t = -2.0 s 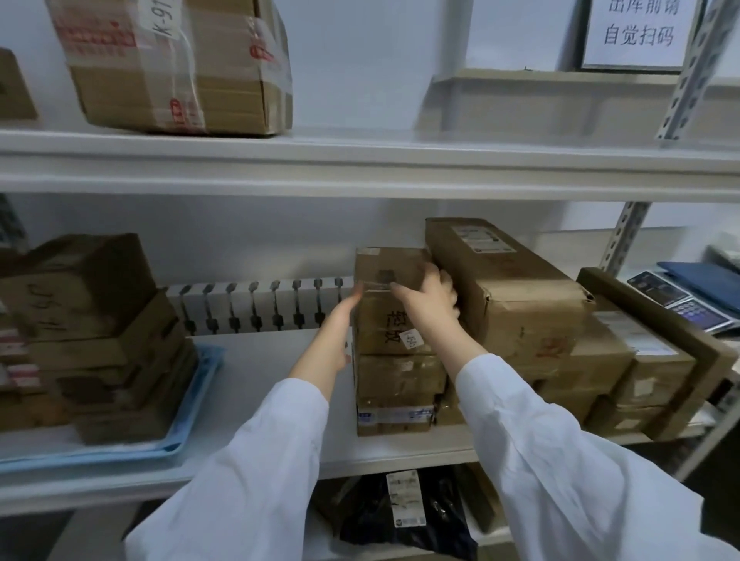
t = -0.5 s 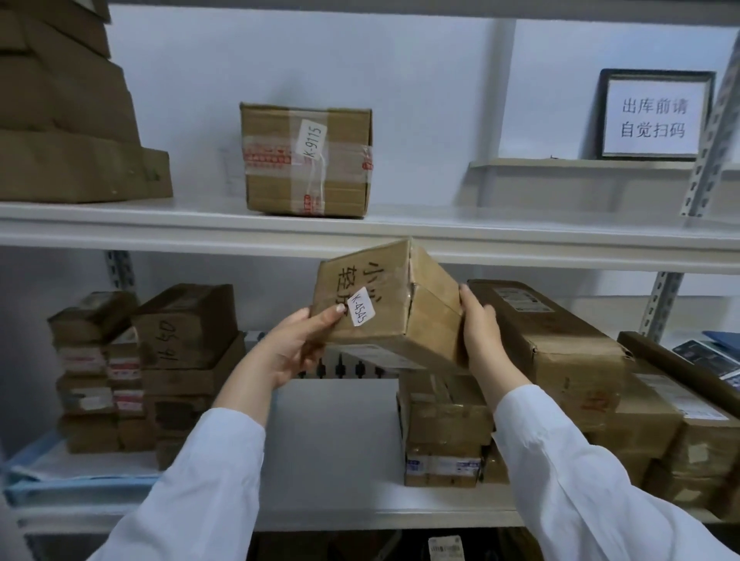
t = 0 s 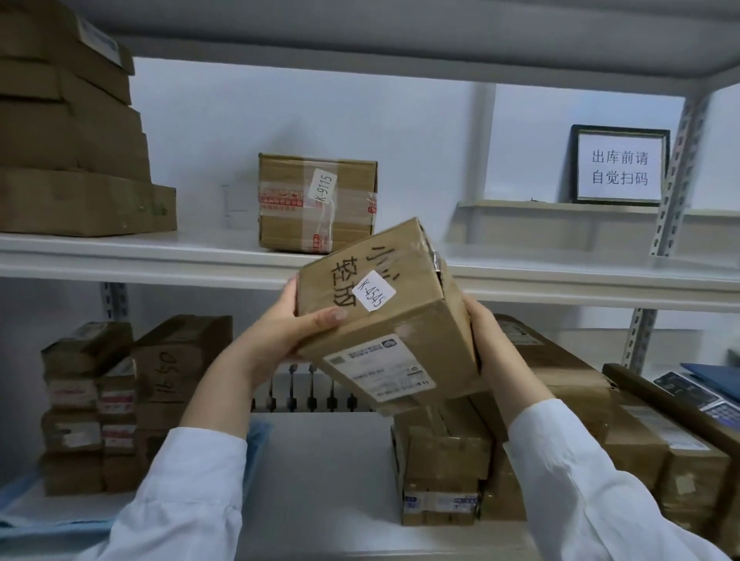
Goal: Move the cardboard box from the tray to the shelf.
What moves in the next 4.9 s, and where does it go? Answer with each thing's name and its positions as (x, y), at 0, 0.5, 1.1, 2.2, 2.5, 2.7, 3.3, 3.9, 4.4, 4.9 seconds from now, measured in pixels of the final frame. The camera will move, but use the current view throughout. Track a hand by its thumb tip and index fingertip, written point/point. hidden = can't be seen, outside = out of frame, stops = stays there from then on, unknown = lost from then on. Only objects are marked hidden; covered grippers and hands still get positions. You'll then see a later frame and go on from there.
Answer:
cardboard box with black characters and K-4545 label: (387, 318) (384, 182) (396, 62) (326, 109) (321, 109) (321, 109) (320, 115) stops
plain cardboard box with printed barcode: (443, 442) (443, 442) (443, 442) (443, 442) (443, 442) (443, 442) (443, 442) (443, 442) (444, 428) (430, 427)
left hand: (346, 325)/(337, 280) (295, 184)/(302, 172) (386, 132)/(301, 30) (304, 116)/(266, 93) (265, 121)/(269, 117) (270, 127)/(269, 125) (322, 183)/(287, 162) (403, 348)/(416, 349) (410, 414)/(391, 426) (400, 419)/(403, 432)
right hand: (452, 286)/(429, 309) (513, 156)/(495, 173) (475, 83)/(485, 56) (358, 135)/(358, 156) (364, 140)/(362, 164) (362, 143)/(358, 157) (410, 206)/(399, 216) (432, 377)/(429, 375) (439, 406)/(454, 399) (448, 406)/(458, 399)

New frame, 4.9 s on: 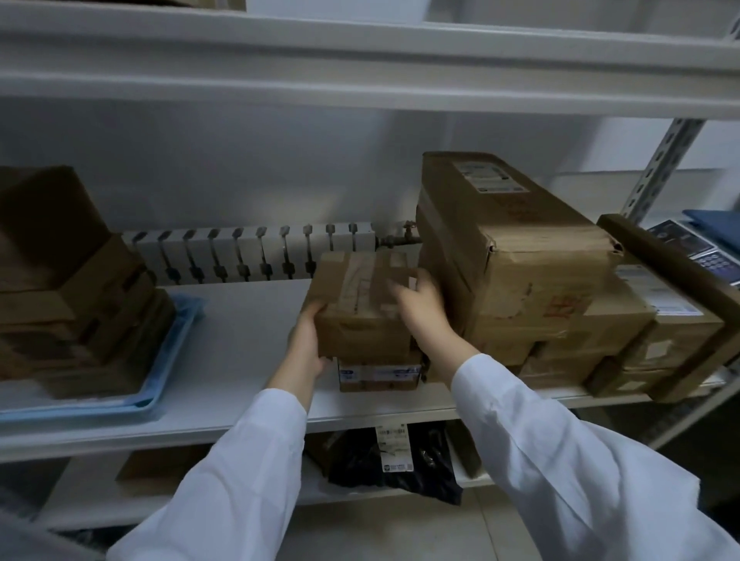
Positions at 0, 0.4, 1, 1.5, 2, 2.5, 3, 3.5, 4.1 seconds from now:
plain cardboard box with printed barcode: (363, 305) (311, 307) (296, 326) (289, 331) (272, 292) (250, 294) (171, 303) (118, 286) (177, 314)
small cardboard box with blue and white tape: (379, 375) (377, 335) (358, 339) (359, 339) (363, 297) (352, 283) (304, 285) (283, 275) (305, 322)
left hand: (327, 297)/(335, 310) (268, 313)/(284, 322) (253, 336)/(277, 344) (248, 342)/(264, 351) (213, 328)/(229, 325) (182, 352)/(198, 344) (75, 376)/(146, 359) (43, 381)/(113, 350) (93, 470)/(191, 389)
right hand: (387, 280)/(405, 269) (390, 329)/(404, 329) (374, 335)/(378, 340) (371, 331)/(363, 344) (355, 317)/(378, 311) (338, 319)/(382, 283) (315, 306)/(361, 244) (311, 305)/(360, 222) (272, 283)/(375, 204)

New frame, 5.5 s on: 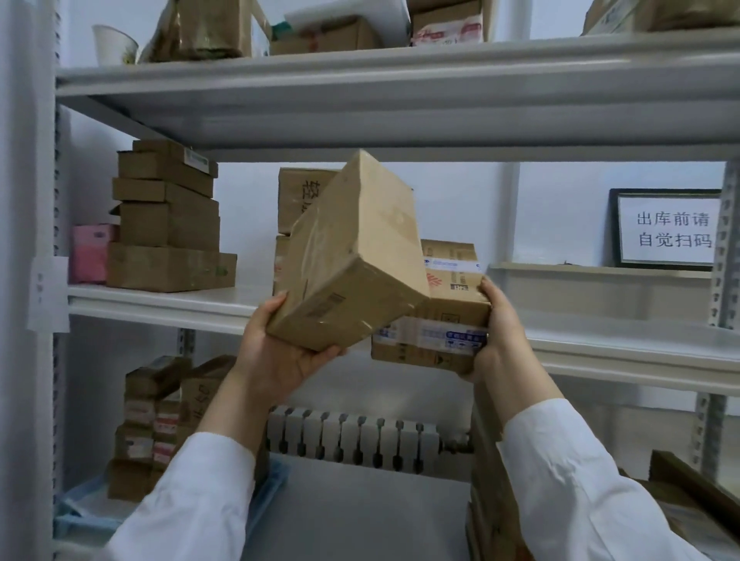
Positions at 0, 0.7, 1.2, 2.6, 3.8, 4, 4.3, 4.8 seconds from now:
plain cardboard box with printed barcode: (349, 254) (353, 221) (364, 215) (406, 142) (339, 139) (332, 138) stops
small cardboard box with blue and white tape: (436, 312) (413, 297) (413, 295) (403, 293) stops
left hand: (301, 295)/(339, 297) (295, 241)/(334, 253) (308, 233)/(343, 245) (322, 172)/(320, 163) (296, 146)/(296, 157) (278, 148)/(290, 170) (277, 151)/(298, 180) (279, 161)/(298, 191)
right hand: (477, 275)/(453, 300) (416, 294)/(427, 286) (417, 291)/(433, 284) (424, 145)/(432, 140) (363, 151)/(371, 157) (361, 164)/(362, 191) (357, 166)/(352, 192) (346, 179)/(374, 185)

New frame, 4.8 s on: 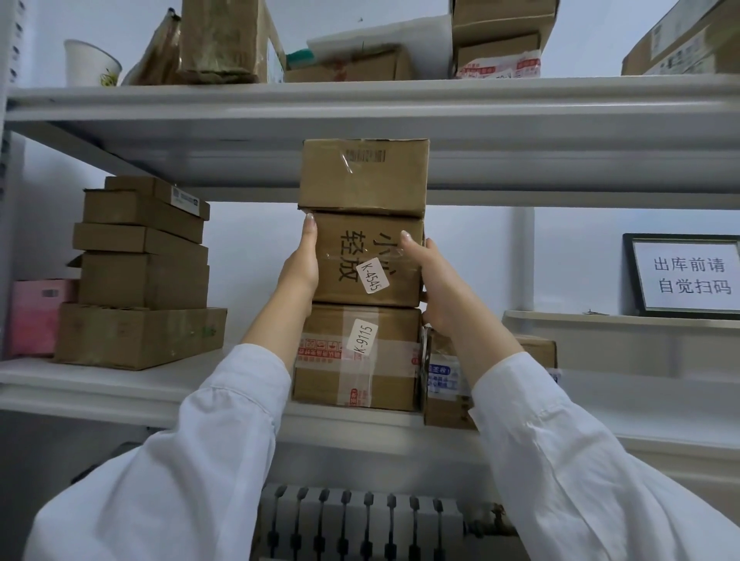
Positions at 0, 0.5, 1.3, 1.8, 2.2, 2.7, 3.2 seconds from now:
long worn cardboard box with red characters: (549, 525) (549, 525) (549, 525) (549, 525) (549, 525) outside outside
left hand: (313, 209)/(320, 242) (356, 254)/(316, 241) (374, 321)/(328, 292) (448, 421)/(467, 437) (526, 522)/(549, 542) outside (602, 547)/outside
right hand: (398, 232)/(421, 238) (436, 329)/(447, 300) (436, 374)/(451, 322) (476, 465)/(469, 461) (585, 554)/(573, 499) (691, 559)/(719, 546) (659, 518)/(657, 519)

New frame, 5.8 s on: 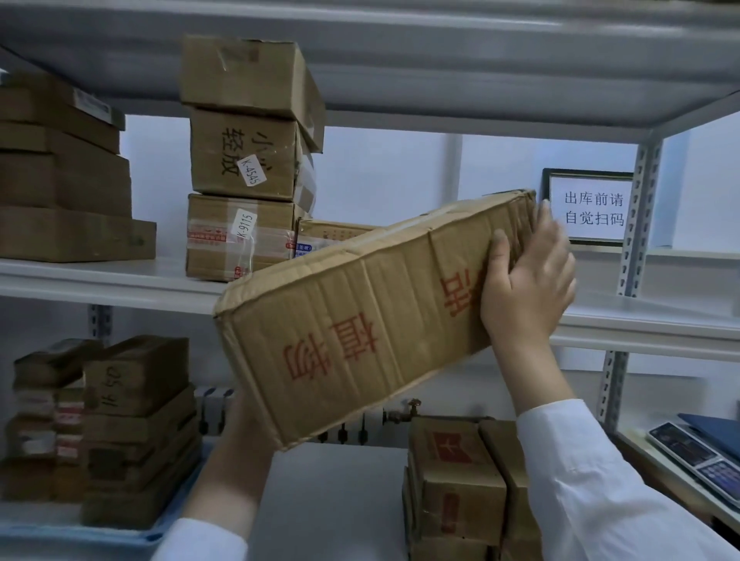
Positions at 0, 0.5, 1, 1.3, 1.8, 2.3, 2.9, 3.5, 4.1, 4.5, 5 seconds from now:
long worn cardboard box with red characters: (376, 312) (413, 268) (460, 249) (447, 249) stops
cardboard box with red stamp and handling symbols: (456, 477) (456, 477) (456, 477) (456, 477) (456, 477) (456, 477) (456, 477) (450, 476) (418, 457) (383, 395) (348, 346)
right hand: (505, 231)/(544, 203) (481, 237)/(477, 233) (489, 263)/(488, 248) (478, 281)/(473, 264) (474, 283)/(470, 266) (486, 331)/(481, 340) (460, 408)/(469, 418) (461, 431)/(468, 441) (455, 399)/(478, 401) (443, 357)/(453, 382) (416, 313)/(407, 346)

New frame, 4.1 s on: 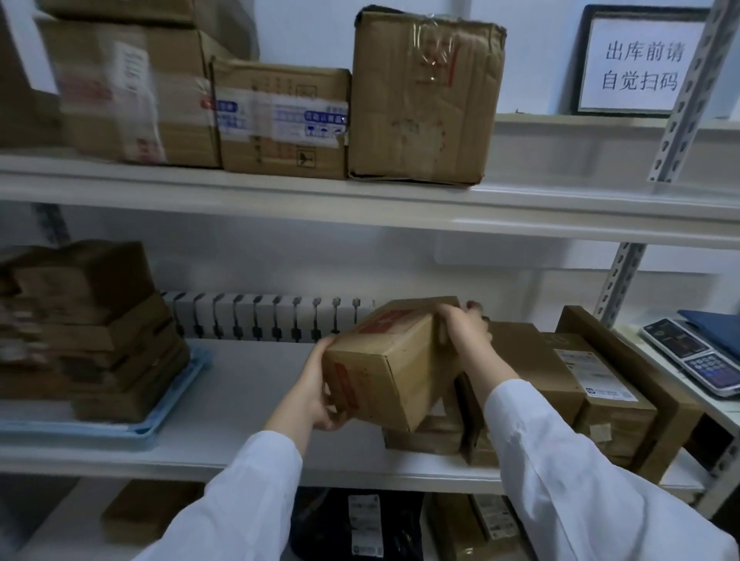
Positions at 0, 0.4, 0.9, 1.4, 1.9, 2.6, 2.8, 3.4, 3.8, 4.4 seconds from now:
cardboard box with red stamp and handling symbols: (393, 362) (349, 301) (288, 243) (158, 157) outside outside outside outside outside outside
left hand: (345, 334)/(357, 370) (278, 277)/(302, 329) (175, 285)/(205, 205) outside (27, 19)/outside outside outside (245, 40)/outside (249, 51)/outside (246, 70)/(202, 74)
right hand: (437, 303)/(465, 304) (422, 256)/(436, 284) (381, 197)/(381, 244) (318, 127)/(318, 187) outside outside outside outside (327, 1)/outside (326, 28)/(320, 66)

